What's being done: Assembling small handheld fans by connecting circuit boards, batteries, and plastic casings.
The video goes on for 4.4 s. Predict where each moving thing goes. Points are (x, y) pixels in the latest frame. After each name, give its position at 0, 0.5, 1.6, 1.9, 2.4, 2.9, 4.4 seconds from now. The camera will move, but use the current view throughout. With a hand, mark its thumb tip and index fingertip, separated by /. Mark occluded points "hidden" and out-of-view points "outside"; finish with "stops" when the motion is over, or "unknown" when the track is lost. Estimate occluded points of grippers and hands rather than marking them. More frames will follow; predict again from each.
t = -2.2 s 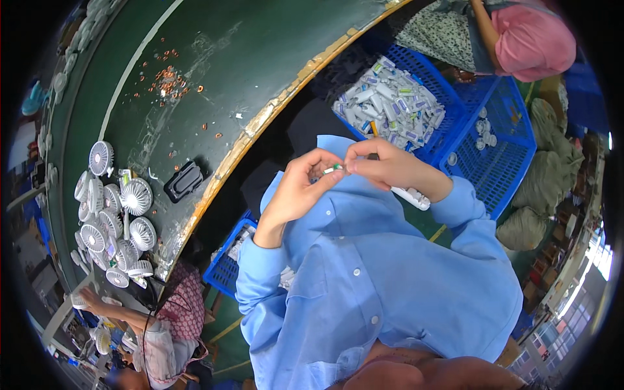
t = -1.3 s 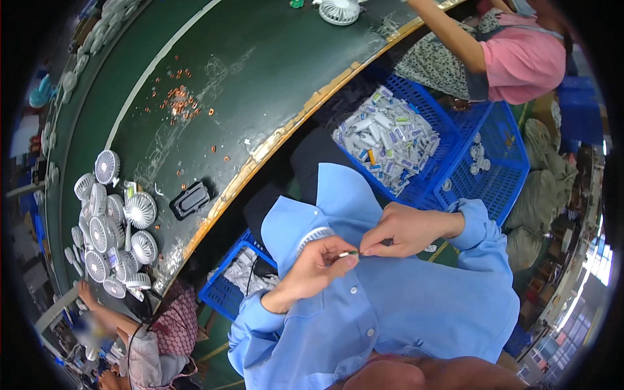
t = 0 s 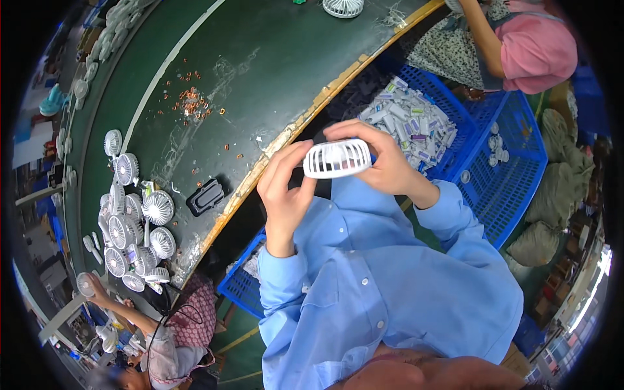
white fan head with wired circuit board: (336, 158) (325, 135) outside outside stops
white fan head with wired circuit board: (113, 142) (113, 142) (113, 142) (125, 78) (133, 75) (111, 94) (328, 173)
white casing with green battery: hidden hidden hidden hidden (116, 116) (117, 111) (378, 217)
left hand: (316, 164)/(307, 140) (304, 156)/(286, 144) (141, 118)/(117, 119) (136, 110)/(113, 121) (121, 115)/(112, 115) (129, 112)/(126, 119) (329, 185)/(331, 178)
right hand: (343, 165)/(332, 138) (339, 177)/(341, 103) (364, 1)/outside (357, 65)/(368, 41) (343, 143)/(343, 127) (356, 170)/(354, 162) (354, 193)/(359, 195)

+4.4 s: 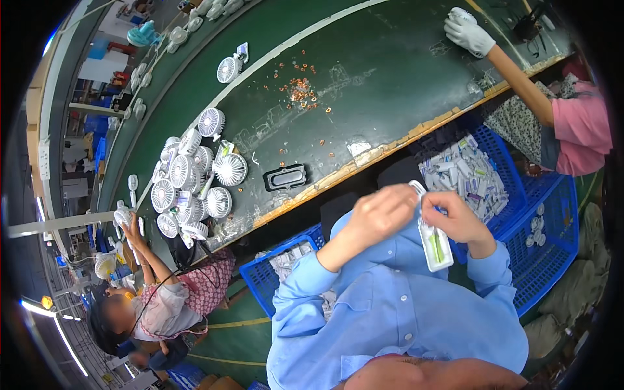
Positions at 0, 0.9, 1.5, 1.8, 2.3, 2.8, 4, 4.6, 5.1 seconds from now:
white fan head with wired circuit board: (414, 191) (439, 134) (464, 49) stops
white fan head with wired circuit board: (229, 68) (229, 68) (250, 49) (253, 47) (316, 22) (415, 166) (434, 175) hidden hidden
white casing with purple battery: (242, 52) (242, 52) (242, 52) (254, 44) (356, 102) (421, 225) (462, 236) (471, 227) (472, 238)
left hand: (406, 204)/(412, 198) (350, 118)/(353, 102) (266, 52)/(237, 47) (263, 52)/(241, 53) (319, 51)/(282, 9) (394, 125)/(379, 136) (410, 172)/(409, 159) (449, 217)/(455, 209) (446, 220)/(450, 215)
right hand: (424, 217)/(426, 221) (434, 160)/(446, 128) (467, 71)/(470, 53) (454, 93)/(459, 74) (429, 133)/(437, 104) (441, 221)/(422, 218) (467, 217)/(461, 225) (456, 209)/(450, 218) (458, 217)/(455, 230)

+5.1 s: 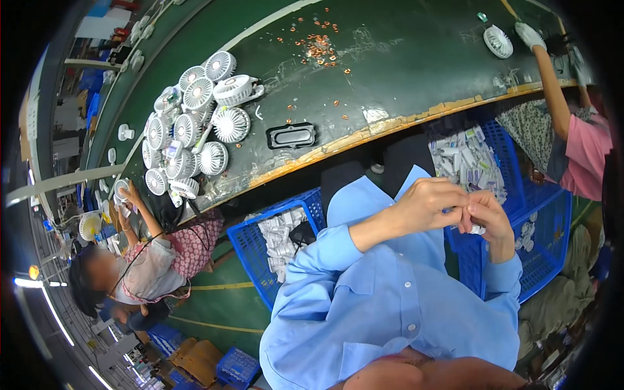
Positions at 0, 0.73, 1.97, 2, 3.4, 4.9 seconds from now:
white fan head with wired circuit board: hidden (472, 114) (529, 170) (531, 168) (535, 61) (540, 68)
left hand: (458, 207)/(464, 203) (427, 177)/(434, 163) (440, 170)/(446, 166) (440, 169)/(445, 158) (233, 80)/(201, 58) (238, 34)/(233, 36)
right hand: (471, 206)/(465, 218) (469, 197)/(473, 196) (477, 177)/(475, 146) (481, 176)/(478, 145) (528, 60)/(536, 72) (451, 164)/(455, 152)

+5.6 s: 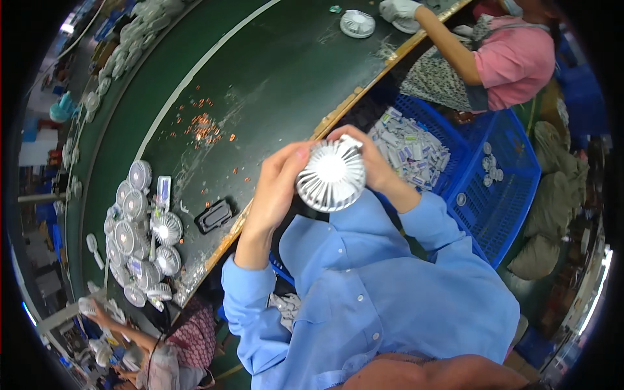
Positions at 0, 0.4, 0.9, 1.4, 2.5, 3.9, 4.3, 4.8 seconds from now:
white fan head with wired circuit board: (331, 175) (323, 225) (331, 222) hidden (319, 181) (343, 40) stops
white fan head with wired circuit board: hidden hidden (185, 235) (185, 235) (185, 235) (187, 242) (186, 225) (292, 169)
white casing with purple battery: (291, 172) (366, 197) (372, 211) (377, 203) hidden hidden hidden hidden
white battery casing: hidden hidden hidden hidden hidden hidden (273, 224) (376, 199)
left hand: (305, 149)/(320, 145) (291, 205)/(312, 198) (350, 225)/(339, 193) (362, 217)/(363, 199) (333, 212)/(332, 203) (205, 243)/(172, 244) (162, 266)/(168, 202) (248, 166)/(303, 157)
right hand: (337, 153)/(330, 140) (366, 180)/(344, 167) (359, 193)/(347, 200) (365, 207)/(363, 194) (408, 184)/(406, 175) (335, 56)/(363, 37) (312, 184)/(302, 145) (375, 155)/(373, 176)

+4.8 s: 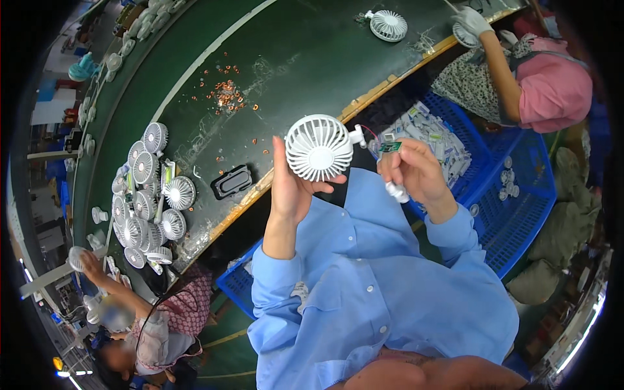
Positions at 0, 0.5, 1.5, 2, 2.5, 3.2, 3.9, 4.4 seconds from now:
white fan head with wired circuit board: (318, 147) (365, 148) hidden hidden hidden hidden hidden hidden
white battery casing: (397, 192) (423, 202) hidden hidden hidden hidden hidden hidden
left hand: (269, 138)/(328, 136) (358, 172)/(337, 138) (317, 192)/(314, 182) (312, 186)/(309, 174) (274, 228)/(274, 226) (279, 233)/(280, 234) (316, 239)/(314, 239) (328, 191)/(326, 194)
right hand: (404, 147)/(398, 168) (410, 171)/(404, 185) (431, 177)/(437, 177) (326, 170)/(324, 161) (370, 167)/(371, 168) (389, 193)/(390, 194) (332, 175)/(334, 166) (271, 172)/(267, 168)

